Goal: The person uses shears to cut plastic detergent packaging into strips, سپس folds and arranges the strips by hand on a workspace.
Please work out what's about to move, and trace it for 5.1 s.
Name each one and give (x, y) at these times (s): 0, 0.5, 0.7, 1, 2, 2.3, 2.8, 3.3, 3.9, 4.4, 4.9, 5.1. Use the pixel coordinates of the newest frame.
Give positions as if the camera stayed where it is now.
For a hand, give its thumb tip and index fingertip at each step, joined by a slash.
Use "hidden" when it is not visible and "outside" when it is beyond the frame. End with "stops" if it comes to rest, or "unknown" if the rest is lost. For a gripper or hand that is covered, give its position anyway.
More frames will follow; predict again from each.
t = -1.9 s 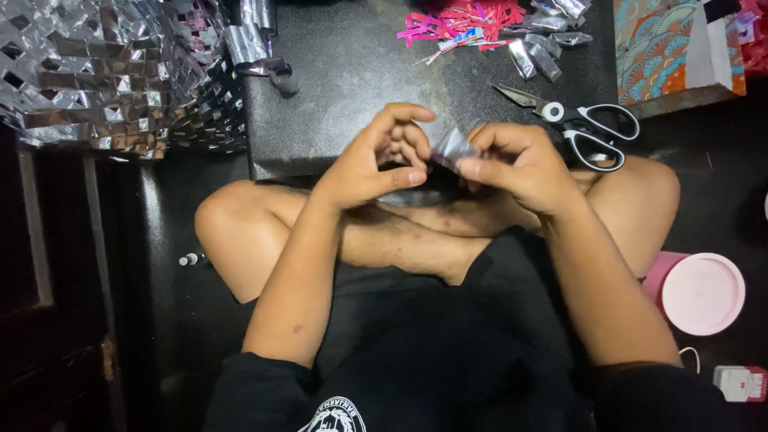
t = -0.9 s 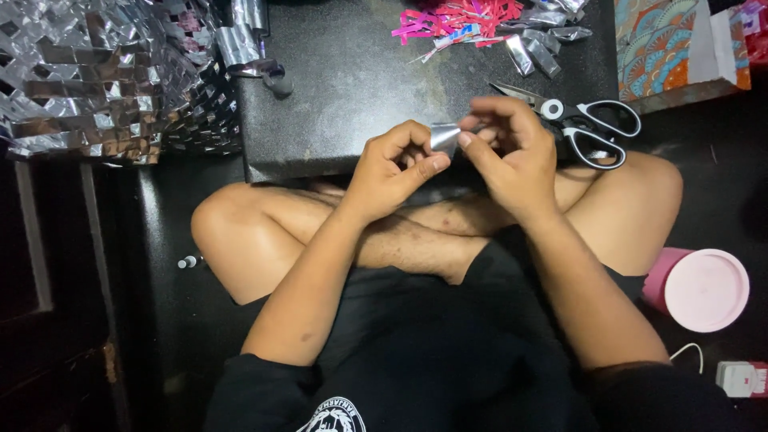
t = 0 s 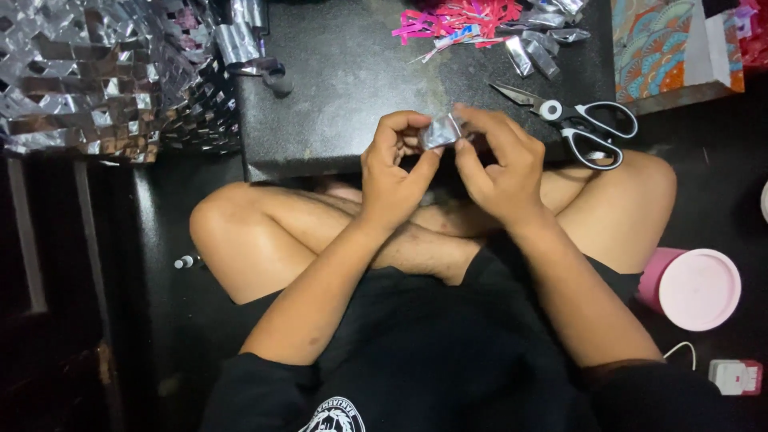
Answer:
folded silver and pink plastic strip: (439, 131) (444, 157) (441, 154) (441, 144) (450, 126) (457, 139) (442, 139) (435, 154) (432, 155) (420, 159) (421, 162) (446, 163)
left hand: (441, 145)/(424, 121) (434, 152)/(432, 132) (427, 147)/(426, 135) (420, 136)/(429, 129) (438, 140)/(432, 136) (436, 139)/(442, 146) (429, 136)/(437, 115) (435, 151)/(439, 126) (429, 141)/(433, 130) (432, 147)/(435, 137) (418, 141)/(429, 127) (441, 168)/(443, 142)
right hand: (461, 135)/(456, 111) (449, 187)/(458, 174) (435, 180)/(447, 173) (439, 175)/(448, 165) (471, 144)/(448, 140) (450, 153)/(447, 110) (439, 165)/(455, 151) (435, 168)/(441, 159) (426, 176)/(438, 172) (429, 167)/(430, 187) (438, 166)/(434, 180) (467, 151)/(463, 166)

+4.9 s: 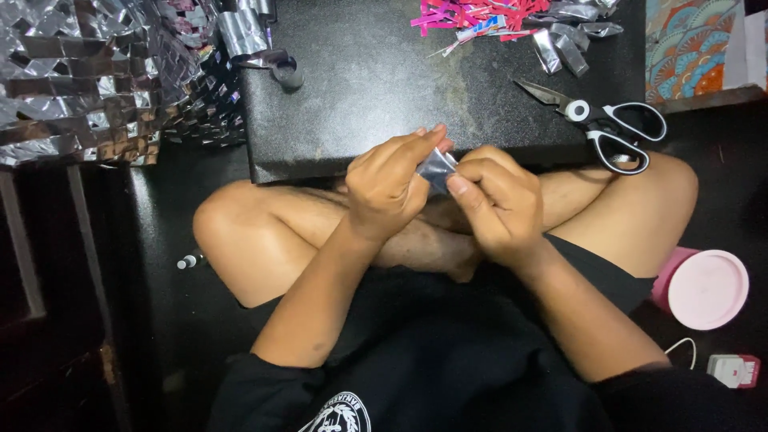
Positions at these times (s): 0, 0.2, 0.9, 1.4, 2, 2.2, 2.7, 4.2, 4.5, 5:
folded silver and pink plastic strip: (437, 169) (462, 170) (470, 178) (531, 276) (583, 389) (586, 366) (621, 351) (590, 286) (546, 257) (540, 253)
left hand: (433, 146)/(446, 133) (457, 176)/(461, 149) (473, 193)/(461, 161) (512, 295)/(528, 256) (559, 362)/(565, 348) (581, 401)/(591, 351) (610, 376)/(587, 375) (590, 308)/(566, 269) (526, 255)/(527, 240) (539, 277)/(524, 241)
right hand: (455, 175)/(449, 189) (487, 160)/(480, 173) (491, 168)/(486, 188) (550, 258)/(547, 277) (617, 387)/(606, 396) (585, 397)/(597, 360) (643, 339)/(601, 304) (565, 309)/(600, 239) (565, 254)/(575, 226) (546, 254)/(548, 220)

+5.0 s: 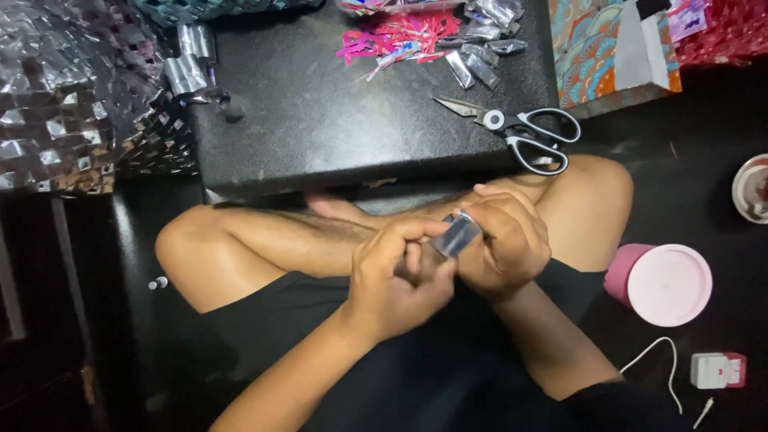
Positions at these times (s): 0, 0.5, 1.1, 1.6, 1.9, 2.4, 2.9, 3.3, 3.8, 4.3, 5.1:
folded silver and pink plastic strip: (456, 235) (451, 214) (459, 205) (450, 215) (428, 200) (420, 196) (406, 197) (404, 204) (406, 201) (414, 182) (420, 193)
left hand: (460, 258)/(443, 226) (451, 248)/(438, 234) (451, 229)/(439, 194) (436, 231)/(422, 231) (420, 212)/(398, 189) (404, 199)/(396, 177) (420, 209)/(410, 176) (408, 215)/(405, 183) (404, 210)/(395, 187) (421, 198)/(412, 180) (424, 202)/(423, 183)
right hand: (451, 233)/(463, 205) (435, 207)/(453, 186) (467, 175)/(458, 177) (453, 188)/(444, 184) (428, 213)/(423, 179) (439, 194)/(441, 176) (422, 203)/(423, 193) (424, 207)/(422, 202) (426, 209)/(423, 205) (422, 196)/(420, 189) (434, 194)/(434, 179)

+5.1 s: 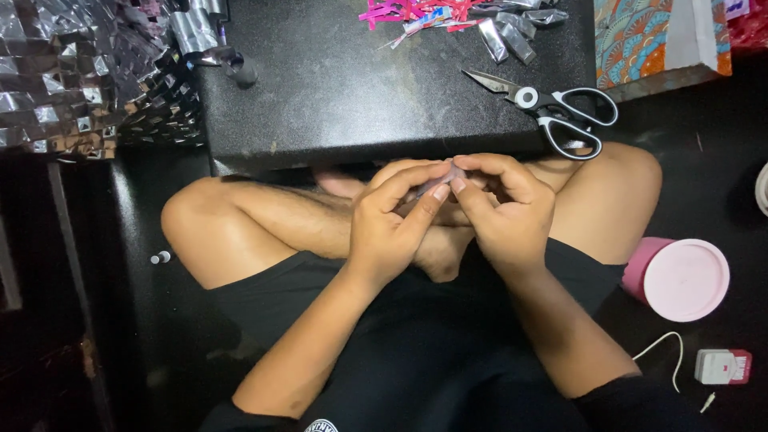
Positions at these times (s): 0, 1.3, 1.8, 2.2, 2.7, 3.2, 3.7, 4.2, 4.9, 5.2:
folded silver and pink plastic strip: (442, 179) (447, 188) (443, 205) (461, 215) (446, 212) (441, 203) (437, 206) (432, 196) (449, 193) (441, 196)
left hand: (447, 188)/(448, 168) (430, 182)/(437, 185) (432, 205)/(440, 180) (451, 244)/(447, 197) (435, 241)/(413, 229) (441, 227)/(421, 183) (444, 224)/(446, 177) (432, 195)/(425, 172) (432, 192)/(429, 195) (418, 188)/(419, 190)
right hand: (454, 180)/(457, 164) (462, 178)/(461, 181) (457, 209)/(463, 173) (472, 188)/(484, 186) (461, 206)/(461, 200) (461, 195)/(463, 190) (459, 195)/(441, 183) (458, 200)/(444, 190) (465, 189)/(465, 168) (430, 198)/(441, 182)

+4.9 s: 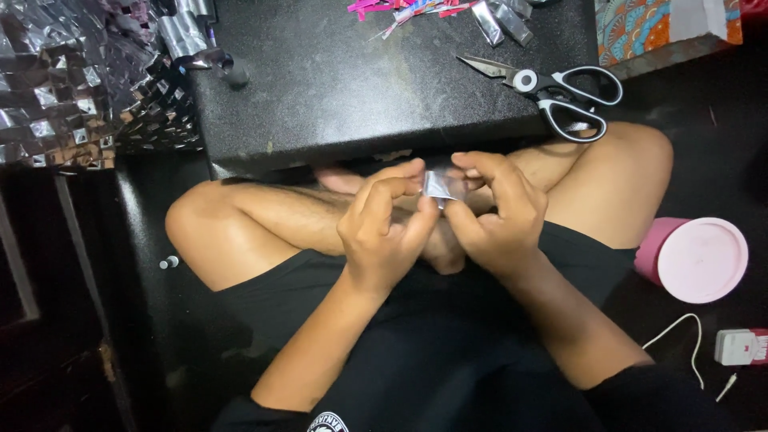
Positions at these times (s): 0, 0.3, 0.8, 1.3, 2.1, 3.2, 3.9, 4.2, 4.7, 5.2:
folded silver and pink plastic strip: (442, 185) (434, 189) (410, 183) (414, 181) (410, 201) (435, 206) (457, 180) (429, 120) (386, 116) (421, 138)
black and white shears: (547, 90) (547, 90) (547, 90) (547, 90) (547, 90) (547, 90) (547, 90) (547, 90) (542, 87) (471, 139)
left hand: (424, 185)/(421, 188) (411, 181)/(412, 184) (405, 182)/(407, 153) (392, 171)/(400, 164) (397, 183)/(416, 167) (424, 216)/(444, 173) (458, 218)/(438, 216) (436, 147)/(411, 120) (401, 127)/(395, 127) (430, 156)/(412, 165)
right hand: (458, 181)/(456, 159) (423, 192)/(433, 175) (422, 198)/(427, 185) (424, 205)/(434, 204) (422, 217)/(443, 223) (436, 208)/(450, 188) (474, 145)/(470, 166) (481, 134)/(488, 89) (499, 88)/(517, 74) (431, 141)/(437, 112)

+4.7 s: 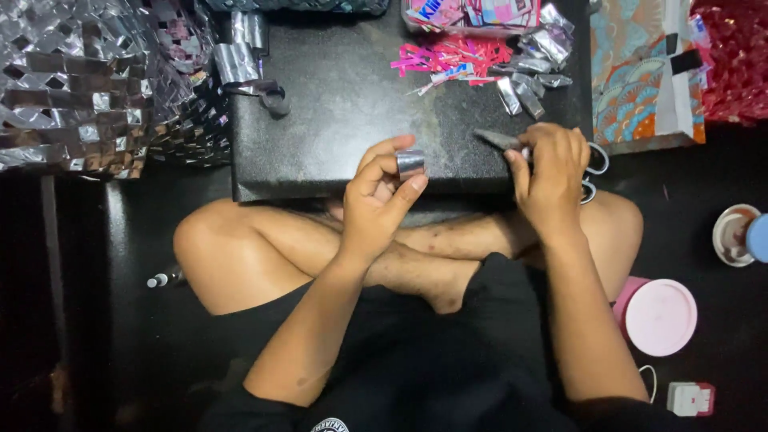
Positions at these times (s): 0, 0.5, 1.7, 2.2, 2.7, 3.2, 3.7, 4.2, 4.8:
folded silver and pink plastic strip: (410, 163) (438, 187) (443, 172) (440, 175) (440, 182) (441, 190) (445, 186) (426, 173) (435, 175)
black and white shears: (542, 156) (489, 196) (499, 196) (467, 238) (465, 241) (535, 210) (484, 216) (548, 159) hidden
left hand: (424, 176)/(417, 174) (446, 205)/(428, 211) (427, 185)/(422, 171) (427, 184)/(417, 164) (432, 189)/(436, 207) (429, 197)/(424, 224) (435, 192)/(435, 190) (416, 178)/(410, 165) (416, 178)/(418, 172)
right hand: (504, 149)/(519, 140) (445, 190)/(454, 165) (468, 159)/(472, 141) (452, 198)/(430, 181) (451, 201)/(433, 213) (520, 181)/(517, 159) (458, 191)/(465, 195) (504, 147)/(509, 115) (491, 190)/(493, 184)

